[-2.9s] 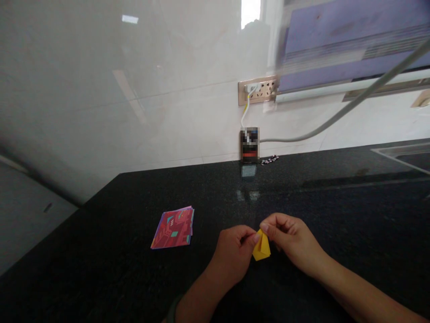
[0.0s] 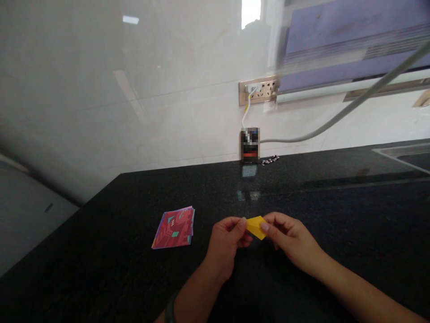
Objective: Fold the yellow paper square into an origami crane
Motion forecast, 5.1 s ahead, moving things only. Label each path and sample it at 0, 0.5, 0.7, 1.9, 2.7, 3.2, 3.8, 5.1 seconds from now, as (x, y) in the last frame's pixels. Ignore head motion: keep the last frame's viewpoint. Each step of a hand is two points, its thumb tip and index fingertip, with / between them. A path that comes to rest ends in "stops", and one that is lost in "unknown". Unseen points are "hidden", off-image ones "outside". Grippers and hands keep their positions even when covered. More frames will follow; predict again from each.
yellow folded paper: (256, 227) (253, 220) (253, 220) (257, 232) (259, 233) (259, 233) (261, 241) (260, 233)
left hand: (247, 219)/(250, 224) (241, 216)/(245, 220) (241, 216)/(246, 215) (255, 227)/(256, 227) (257, 230)/(255, 227) (257, 230)/(255, 228) (258, 233)/(255, 232) (259, 234)/(262, 236)
right hand: (261, 224)/(260, 230) (266, 218)/(267, 229) (265, 221)/(263, 226) (261, 228)/(262, 232) (261, 225)/(257, 230) (261, 228)/(255, 228) (261, 231)/(260, 232) (261, 235)/(258, 235)

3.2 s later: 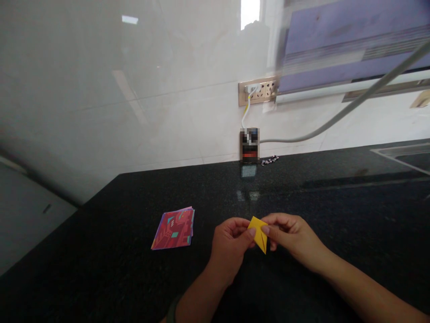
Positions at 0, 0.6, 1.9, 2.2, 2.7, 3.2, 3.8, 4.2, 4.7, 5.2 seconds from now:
yellow folded paper: (259, 233) (261, 241) (261, 233) (262, 235) (263, 241) (261, 231) (255, 227) (262, 245) (256, 231) (255, 230)
left hand: (258, 229)/(255, 228) (259, 233)/(256, 232) (259, 233)/(263, 236) (260, 234)/(263, 238) (258, 235)/(262, 244) (263, 237)/(264, 244) (259, 228)/(262, 237) (260, 235)/(259, 256) (257, 228)/(258, 236) (250, 221)/(253, 228)
right hand: (262, 228)/(256, 228) (262, 231)/(261, 232) (262, 235)/(259, 235) (263, 233)/(259, 236) (263, 232)/(261, 242) (260, 235)/(260, 235) (261, 230)/(264, 243) (260, 230)/(262, 240) (259, 231)/(265, 240) (257, 238)/(262, 236)

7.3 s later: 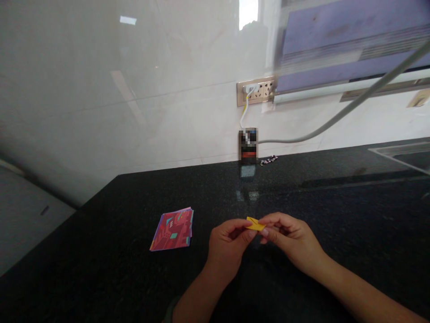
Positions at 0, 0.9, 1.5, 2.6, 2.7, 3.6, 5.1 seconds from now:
yellow folded paper: (255, 224) (255, 227) (255, 228) (257, 233) (257, 234) (257, 233) (254, 228)
left hand: (255, 232)/(254, 226) (252, 232)/(248, 217) (252, 228)/(255, 231) (254, 229)/(255, 228) (254, 228)/(255, 229) (251, 229)/(251, 220) (251, 224)/(253, 229)
right hand: (262, 231)/(260, 227) (258, 232)/(258, 214) (257, 231)/(260, 235) (260, 226)/(259, 228) (261, 227)/(259, 228) (260, 229)/(258, 232) (257, 236)/(253, 223)

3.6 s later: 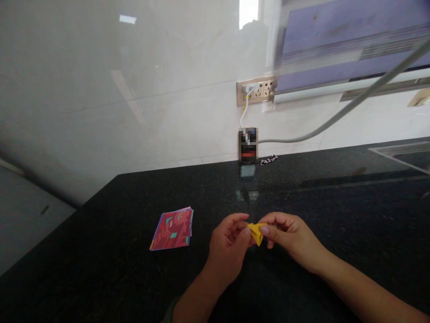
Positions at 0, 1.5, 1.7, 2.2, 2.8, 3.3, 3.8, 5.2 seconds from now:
yellow folded paper: (257, 232) (254, 227) (252, 223) (252, 224) (260, 240) (257, 230) (256, 226) (257, 224)
left hand: (251, 228)/(251, 220) (251, 223)/(253, 229) (249, 222)/(249, 226) (248, 220)/(253, 224) (267, 243)/(261, 232) (250, 220)/(259, 227) (253, 224)/(259, 225) (259, 228)/(261, 222)
right hand: (259, 228)/(257, 231) (257, 236)/(253, 222) (260, 226)/(257, 220) (262, 225)/(259, 222) (262, 225)/(261, 229) (263, 229)/(259, 216) (262, 226)/(259, 217) (268, 226)/(264, 230)

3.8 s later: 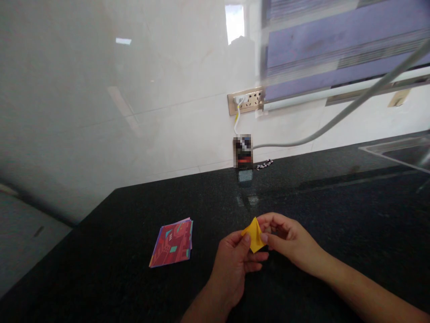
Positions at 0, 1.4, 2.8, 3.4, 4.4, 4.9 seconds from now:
left hand: (251, 233)/(258, 233) (257, 237)/(259, 230) (257, 237)/(259, 232) (259, 241)/(262, 236) (254, 238)/(256, 235) (257, 238)/(256, 234)
right hand: (260, 235)/(256, 225) (265, 234)/(262, 239) (257, 246)/(252, 254) (257, 242)/(246, 239) (262, 230)/(266, 253) (259, 237)/(256, 252)

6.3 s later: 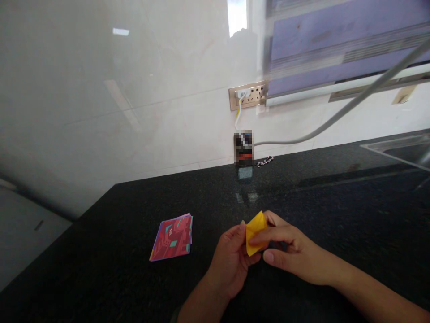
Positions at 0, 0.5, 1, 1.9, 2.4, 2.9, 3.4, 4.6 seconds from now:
yellow folded paper: (256, 232) (255, 235) (262, 241) (262, 243) (264, 249) (251, 233) (245, 235) (251, 236)
left hand: (245, 223)/(259, 229) (246, 224)/(257, 229) (258, 232)/(267, 235) (260, 238)/(265, 242) (263, 242)/(263, 243) (250, 234)/(244, 218) (247, 226)/(248, 220) (260, 236)/(257, 229)
right hand: (264, 258)/(249, 245) (265, 230)/(262, 229) (262, 228)/(263, 237) (265, 220)/(258, 224) (260, 229)/(261, 234) (261, 231)/(260, 238) (249, 246)/(257, 255) (257, 230)/(259, 235)

